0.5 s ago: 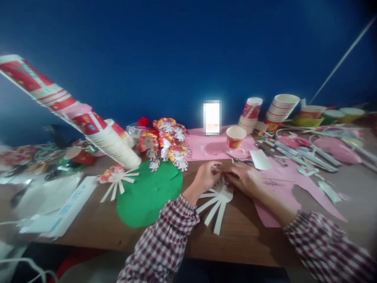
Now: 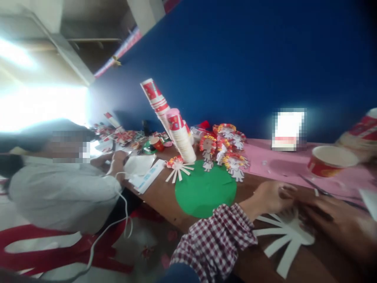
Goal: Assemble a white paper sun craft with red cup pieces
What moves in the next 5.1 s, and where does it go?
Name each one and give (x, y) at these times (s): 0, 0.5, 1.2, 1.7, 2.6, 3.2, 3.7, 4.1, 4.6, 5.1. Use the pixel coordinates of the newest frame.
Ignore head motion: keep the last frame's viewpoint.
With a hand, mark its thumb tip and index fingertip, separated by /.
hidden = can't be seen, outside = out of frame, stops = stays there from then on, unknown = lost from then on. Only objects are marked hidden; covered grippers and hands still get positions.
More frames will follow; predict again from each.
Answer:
left hand: (295, 204)/(295, 191) (297, 203)/(298, 190) (304, 203)/(294, 187) (305, 205)/(292, 186) (297, 202)/(297, 190) (300, 197)/(296, 190) (300, 198)/(293, 186) (300, 198)/(293, 185) (303, 202)/(295, 186) (300, 203)/(296, 189)

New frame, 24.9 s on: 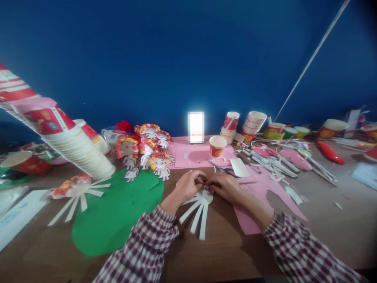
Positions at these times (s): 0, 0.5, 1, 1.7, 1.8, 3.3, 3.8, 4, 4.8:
thin wooden stick: (240, 184) (240, 184) (240, 184) (240, 184) (240, 184) (240, 184) (247, 176) (247, 181) (246, 182)
right hand: (211, 185)/(206, 186) (211, 185)/(206, 186) (211, 185)/(206, 185) (210, 185)/(206, 186) (210, 185)/(206, 186) (210, 185)/(206, 186) (218, 179)/(216, 180) (216, 181)/(213, 181) (216, 179)/(210, 177)

